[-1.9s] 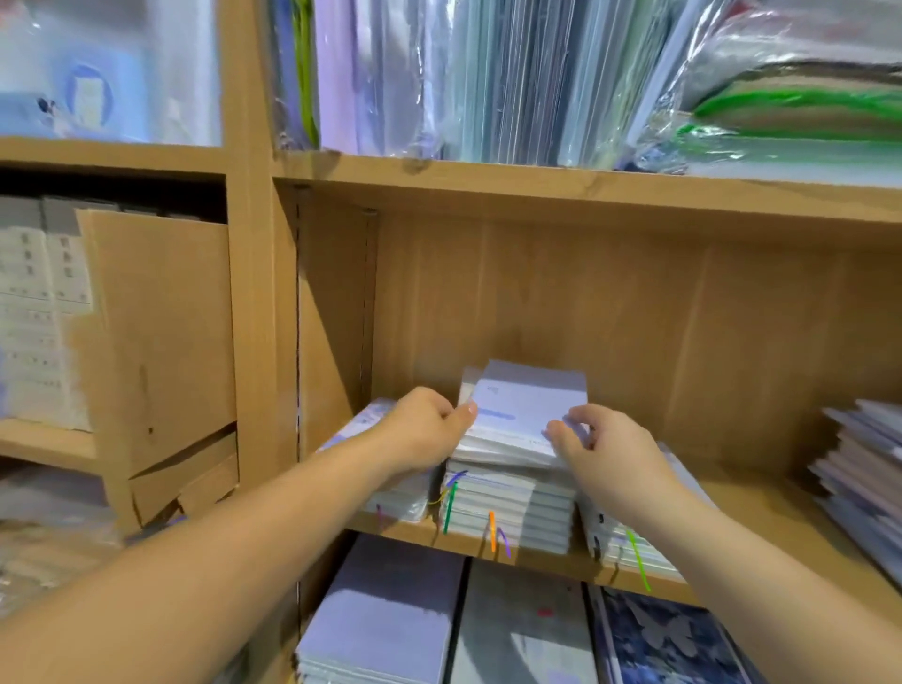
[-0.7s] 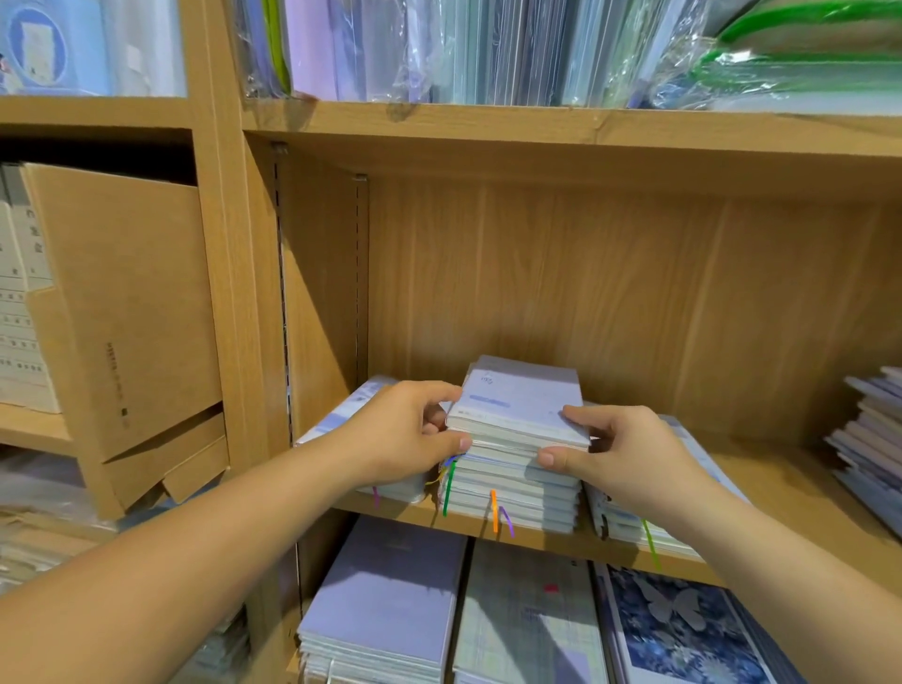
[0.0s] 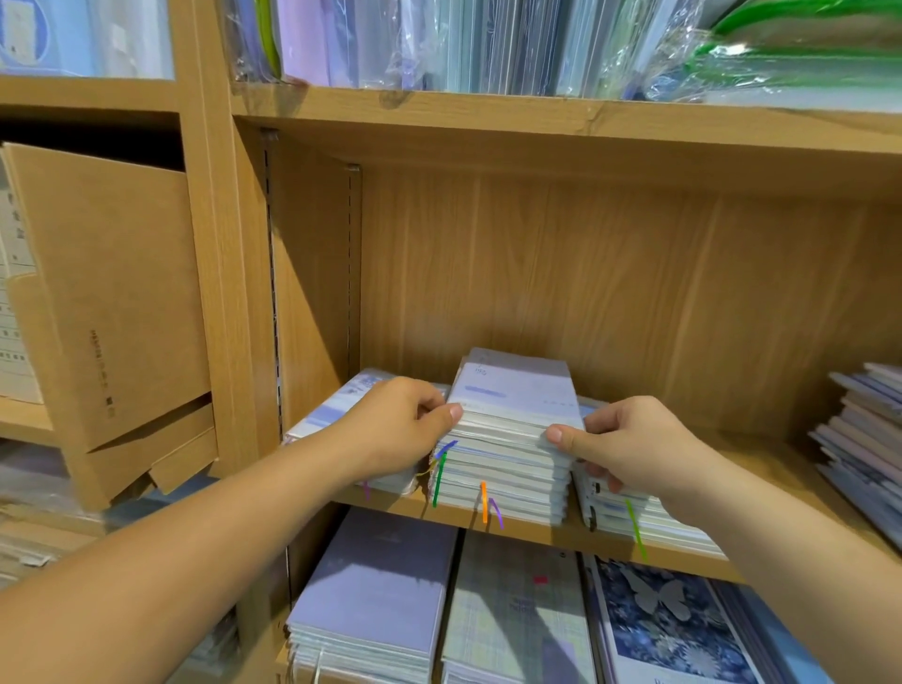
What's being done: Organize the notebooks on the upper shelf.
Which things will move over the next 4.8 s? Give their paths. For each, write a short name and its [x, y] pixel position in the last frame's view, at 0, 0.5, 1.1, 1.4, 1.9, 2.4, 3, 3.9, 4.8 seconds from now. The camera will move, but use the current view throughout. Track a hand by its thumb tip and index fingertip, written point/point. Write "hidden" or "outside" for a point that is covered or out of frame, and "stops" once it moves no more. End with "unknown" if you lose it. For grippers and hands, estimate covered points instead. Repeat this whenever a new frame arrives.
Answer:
left hand: [459, 406]/[441, 435] [460, 440]/[423, 444] [463, 412]/[422, 439] [463, 427]/[424, 445] [459, 444]/[420, 448] [456, 424]/[464, 414] [457, 421]/[449, 438] [448, 440]/[415, 442] outside
right hand: [545, 429]/[591, 465] [534, 453]/[570, 466] [544, 443]/[601, 473] [535, 446]/[593, 475] [536, 459]/[552, 466] [546, 425]/[586, 474] [535, 449]/[587, 474] [555, 455]/[591, 472] outside

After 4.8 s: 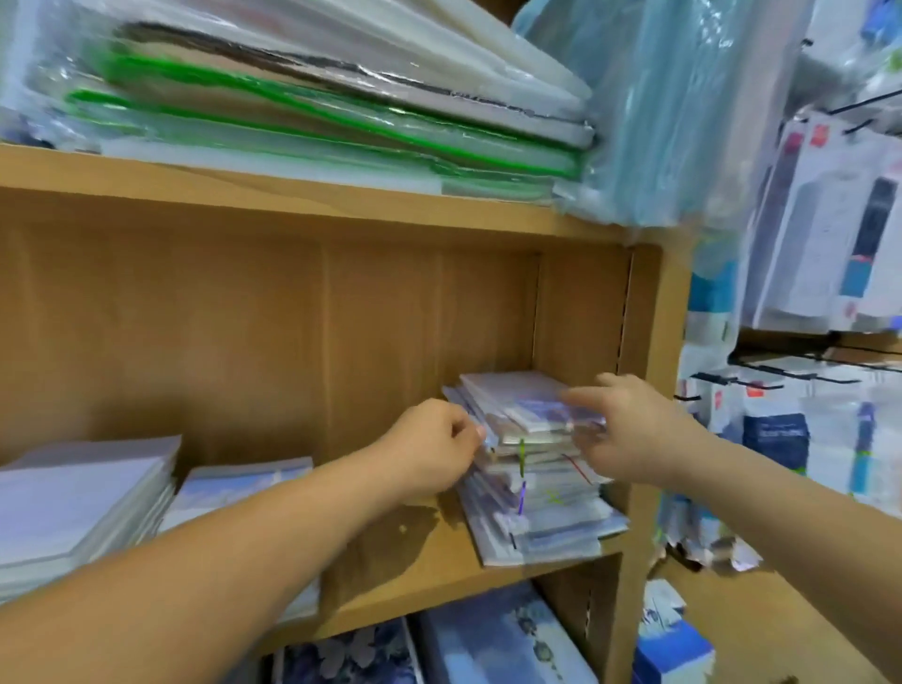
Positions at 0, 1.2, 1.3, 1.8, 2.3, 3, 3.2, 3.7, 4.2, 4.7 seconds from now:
white notebook with beige mountains: [496, 427] [482, 431] [467, 420] [110, 436] outside outside outside [35, 486] [215, 519] [221, 518]
left hand: [480, 425]/[458, 456] [450, 440]/[460, 455] [418, 424]/[434, 436] outside/[16, 489] outside outside outside outside [130, 529]/[94, 544] [120, 617]/[88, 646]
right hand: [574, 431]/[559, 400] [533, 402]/[522, 415] [530, 406]/[525, 417] [206, 455]/[218, 500] [77, 458]/[108, 488] [10, 555]/[105, 574] [1, 556]/[108, 573] [130, 473]/[125, 506] [286, 526]/[291, 541] [261, 566]/[285, 522]

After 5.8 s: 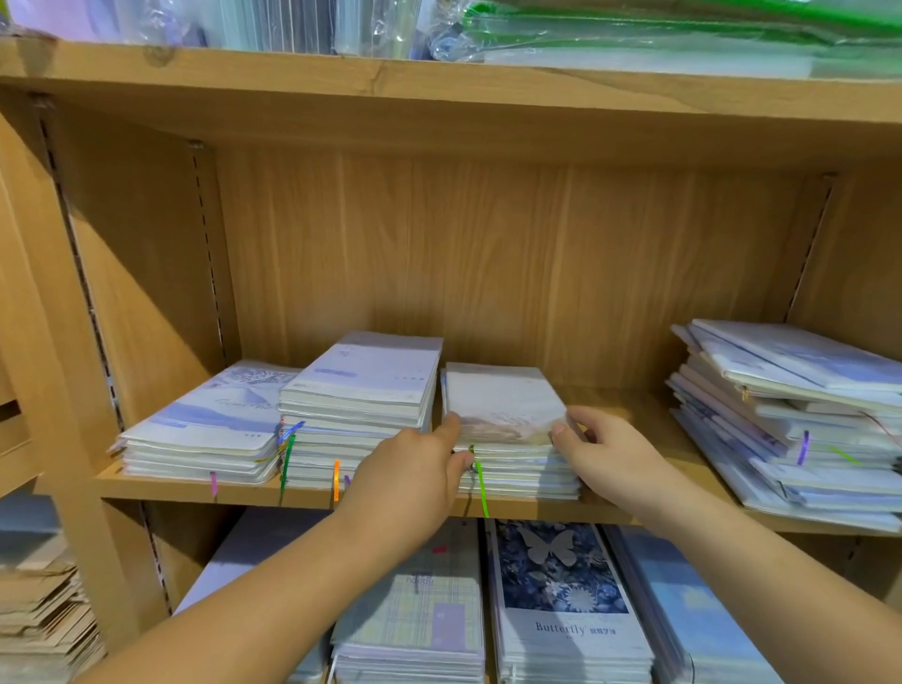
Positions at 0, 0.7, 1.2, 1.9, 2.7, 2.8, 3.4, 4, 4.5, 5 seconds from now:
blue notebook with white spine: [803, 355] [803, 355] [803, 355] [803, 355] [803, 355] [803, 355] [803, 355] [801, 353] [816, 357] [649, 294]
left hand: [469, 448]/[462, 405] [469, 481]/[439, 490] [478, 459]/[440, 474] [466, 443]/[433, 475] [457, 489]/[430, 511] [452, 490]/[433, 508] [755, 345]/[738, 387] [763, 348]/[754, 385] [804, 346]/[783, 375] [628, 294]/[624, 323]
right hand: [548, 422]/[550, 422] [533, 503]/[569, 494] [534, 471]/[559, 467] [544, 450]/[582, 479] [539, 500]/[600, 505] [545, 497]/[611, 508] [862, 395]/[858, 351] [846, 396]/[828, 357] [890, 399]/[883, 365] [751, 337]/[734, 332]

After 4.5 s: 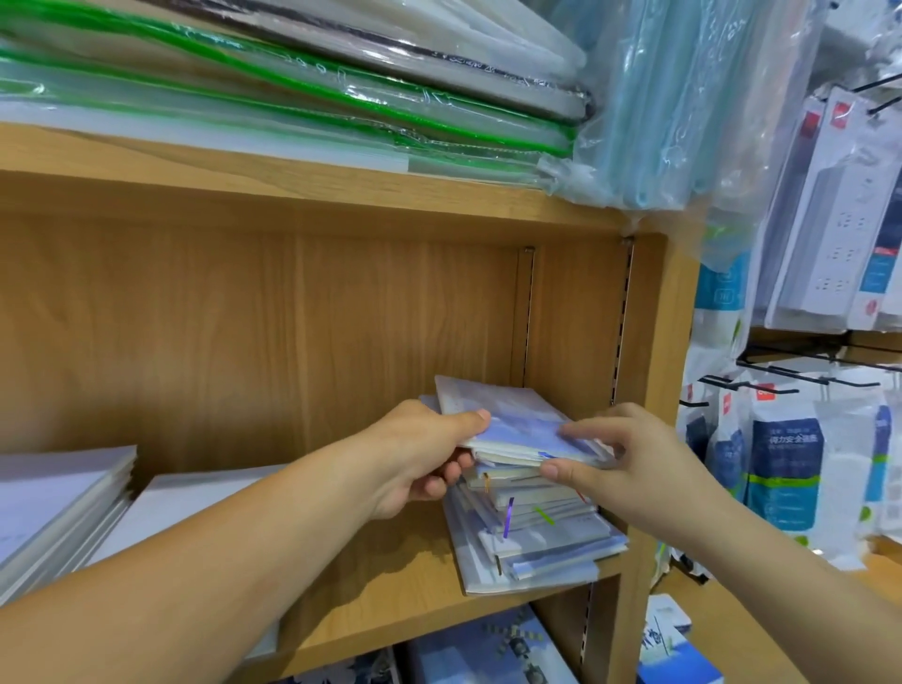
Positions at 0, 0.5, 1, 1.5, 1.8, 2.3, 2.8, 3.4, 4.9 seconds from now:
blue notebook with white spine: [514, 420] [310, 388] [176, 493] [148, 547] [142, 552] [169, 539] [166, 533] stops
left hand: [491, 416]/[481, 447] [239, 404]/[238, 441] [96, 512]/[8, 609] outside [49, 647]/outside [62, 641]/outside [39, 623]/outside [40, 608]/[26, 613] [36, 614]/[7, 653]
right hand: [541, 468]/[553, 426] [378, 440]/[401, 421] [247, 510]/[269, 478] [204, 544]/[247, 568] [139, 636]/[175, 605] [170, 637]/[238, 516] [173, 614]/[231, 527] [219, 573]/[236, 600] [216, 529]/[266, 572]

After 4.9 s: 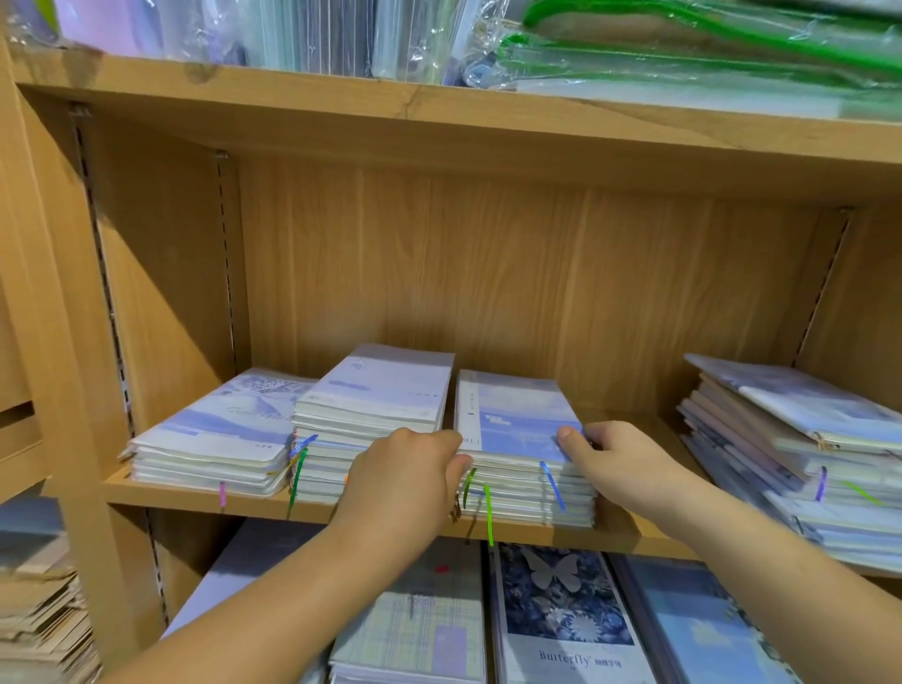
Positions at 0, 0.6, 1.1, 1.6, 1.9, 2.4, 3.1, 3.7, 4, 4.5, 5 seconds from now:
blue cloud notebook with cursive lettering: [803, 401] [803, 401] [803, 401] [801, 399] [805, 394] [562, 381] [219, 393] [223, 407] stops
left hand: [468, 447]/[448, 466] [472, 503]/[444, 513] [529, 511]/[498, 523] [819, 398]/[797, 440] [804, 408]/[807, 417] [505, 391]/[501, 420] [118, 421]/[134, 424] [145, 442]/[149, 442] [159, 460]/[177, 400] [163, 457]/[166, 445] [164, 458]/[161, 454]
right hand: [555, 424]/[581, 468] [549, 528]/[606, 530] [617, 507]/[675, 525] outside/[883, 406] outside [624, 380]/[619, 368] [226, 437]/[257, 418] [226, 459]/[255, 458] [221, 449]/[256, 479] [241, 449]/[259, 481] [221, 472]/[259, 504]

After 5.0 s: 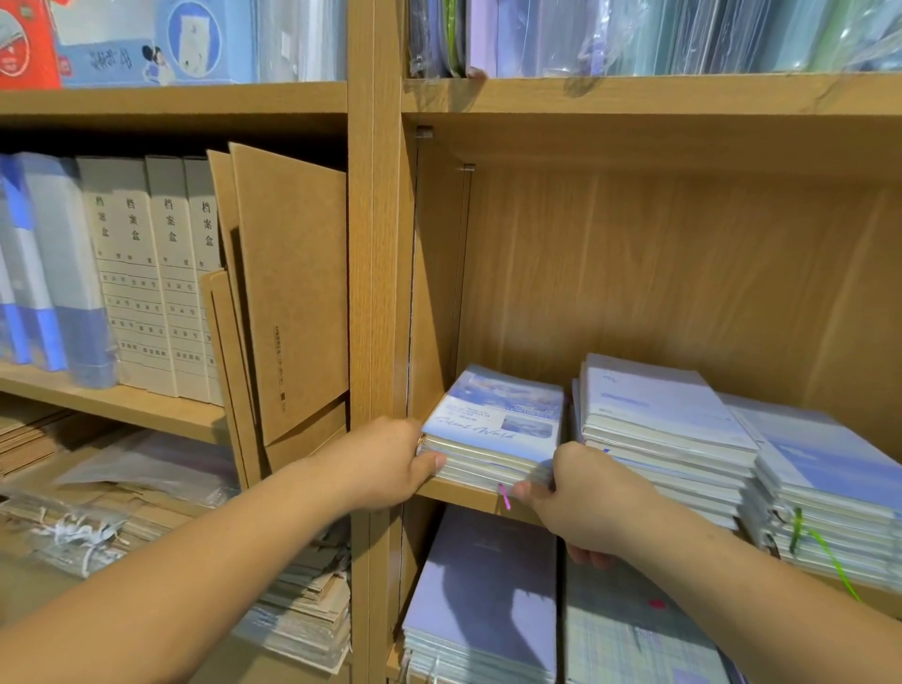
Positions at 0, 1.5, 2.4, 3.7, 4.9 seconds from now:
blue cloud notebook with cursive lettering: [498, 413] [499, 417] [518, 421] hidden hidden
left hand: [444, 454]/[432, 449] [441, 471]/[427, 439] [581, 532]/[536, 534] outside outside
right hand: [518, 476]/[554, 513] [516, 482]/[563, 516] [628, 506]/[684, 548] outside outside

